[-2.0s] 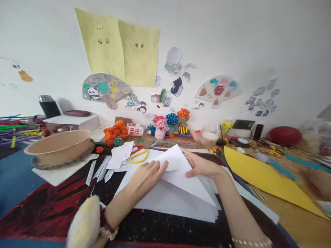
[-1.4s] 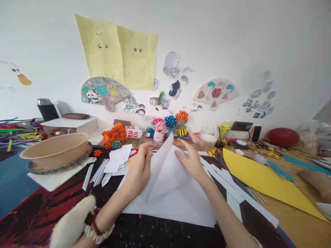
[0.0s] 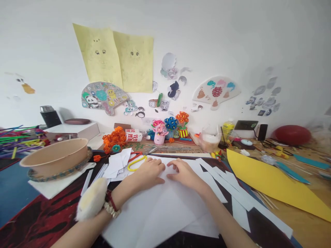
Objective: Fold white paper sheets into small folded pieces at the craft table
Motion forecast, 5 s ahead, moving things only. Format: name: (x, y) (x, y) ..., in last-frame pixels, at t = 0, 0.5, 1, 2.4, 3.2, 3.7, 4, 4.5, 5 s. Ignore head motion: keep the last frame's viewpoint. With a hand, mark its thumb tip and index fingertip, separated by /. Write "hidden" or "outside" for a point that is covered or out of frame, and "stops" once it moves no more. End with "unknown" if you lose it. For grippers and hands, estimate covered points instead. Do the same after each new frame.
creased white paper sheet: (154, 210) (162, 220) (160, 220) (162, 215) (160, 179) (158, 173) (158, 164) (167, 181) (166, 185)
left hand: (163, 181)/(165, 173) (158, 186)/(158, 186) (158, 185)/(158, 185) (159, 179)/(161, 181) (137, 156)/(135, 155) (130, 153)/(133, 147) (119, 145)/(134, 164) (166, 155)/(163, 160) (169, 160)/(168, 166)
right hand: (168, 175)/(167, 167) (166, 189)/(168, 184) (168, 193)/(164, 184) (167, 178)/(165, 185) (177, 158)/(173, 159) (176, 158)/(172, 157) (178, 155)/(175, 151) (182, 152)/(177, 159) (180, 151)/(178, 158)

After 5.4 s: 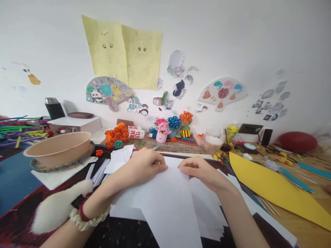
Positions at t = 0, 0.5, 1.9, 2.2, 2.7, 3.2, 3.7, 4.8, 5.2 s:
creased white paper sheet: (168, 198) (167, 215) (152, 191) (158, 209) (160, 215) (141, 187) (168, 180) (162, 207) (171, 199)
left hand: (166, 167)/(164, 175) (163, 183)/(165, 187) (144, 160)/(144, 163) (155, 173)/(157, 178) (159, 179)/(162, 184) (138, 156)/(138, 159) (154, 160)/(154, 163) (165, 175)/(156, 180) (167, 176)/(158, 181)
right hand: (179, 171)/(182, 178) (175, 186)/(174, 190) (172, 162)/(169, 166) (168, 178)/(168, 182) (172, 186)/(174, 191) (178, 176)/(181, 181) (176, 160)/(175, 157) (171, 162)/(173, 166) (180, 155)/(182, 159)

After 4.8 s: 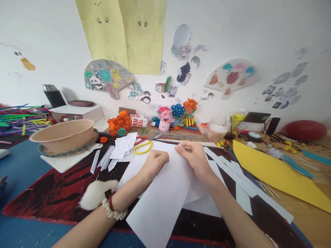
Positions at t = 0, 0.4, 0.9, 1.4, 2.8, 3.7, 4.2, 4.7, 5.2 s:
creased white paper sheet: (167, 187) (175, 181) (187, 158) (177, 171) (177, 179) (195, 153) (185, 161) (183, 156) (186, 164)
left hand: (169, 159)/(161, 164) (171, 160)/(162, 165) (162, 158)/(151, 160) (161, 149)/(158, 156) (170, 164)/(161, 169) (164, 160)/(155, 165) (164, 141)/(166, 158) (158, 145)/(152, 158) (173, 170)/(173, 152)
right hand: (175, 147)/(177, 151) (184, 141)/(186, 145) (203, 134)/(206, 137) (191, 138)/(192, 141) (187, 139)/(187, 142) (210, 133)/(213, 134) (195, 136)/(194, 137) (198, 136)/(193, 139) (185, 152)/(183, 141)

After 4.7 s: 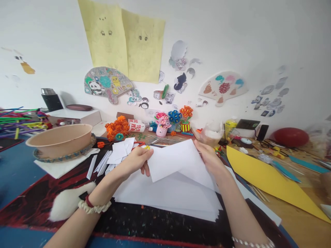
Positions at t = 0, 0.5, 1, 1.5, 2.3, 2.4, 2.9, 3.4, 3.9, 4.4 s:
creased white paper sheet: (180, 161) (182, 170) (176, 163) (161, 180) (162, 186) (162, 186) (172, 195) (169, 189) (168, 192) (169, 190)
left hand: (156, 151)/(150, 163) (170, 175)/(170, 157) (159, 161)/(158, 164) (156, 154)/(152, 159) (172, 159)/(174, 157) (172, 154)/(172, 156) (170, 171)/(165, 171) (166, 172)/(165, 172) (165, 170)/(167, 176) (169, 170)/(167, 180)
right hand: (194, 142)/(190, 145) (181, 157)/(179, 147) (185, 165)/(181, 143) (179, 159)/(176, 152) (177, 161)/(181, 166) (178, 157)/(180, 162) (174, 171)/(175, 174) (170, 173)/(172, 178) (170, 175)/(170, 182) (170, 177)/(171, 182)

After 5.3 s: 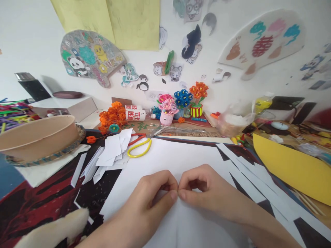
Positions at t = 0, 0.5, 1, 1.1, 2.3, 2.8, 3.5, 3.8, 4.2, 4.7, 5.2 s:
creased white paper sheet: (178, 224) (178, 223) (178, 222) (178, 223) (179, 216) (183, 219) (184, 218) (184, 217) (185, 217) (186, 215) (185, 213)
left hand: (176, 190)/(173, 203) (177, 188)/(172, 203) (178, 189)/(175, 202) (179, 191)/(176, 204) (173, 185)/(172, 182) (158, 166)/(147, 180) (157, 168)/(149, 183) (157, 168)/(148, 183) (158, 169)/(147, 183) (161, 168)/(147, 181) (157, 169)/(146, 181)
right hand: (178, 196)/(180, 203) (177, 197)/(179, 202) (178, 199)/(180, 205) (179, 199)/(181, 205) (182, 178)/(182, 188) (182, 162)/(183, 163) (183, 161)/(182, 159) (182, 161)/(182, 159) (183, 161)/(182, 158) (184, 158)/(183, 157) (184, 164)/(188, 171)

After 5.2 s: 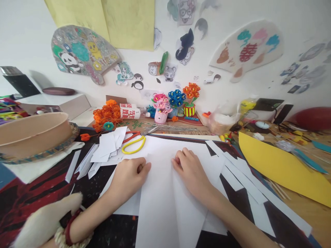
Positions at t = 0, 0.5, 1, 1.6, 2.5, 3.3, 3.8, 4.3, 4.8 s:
creased white paper sheet: (174, 203) (173, 202) (174, 201) (175, 201) (175, 198) (175, 196) (174, 189) (174, 191) (172, 181)

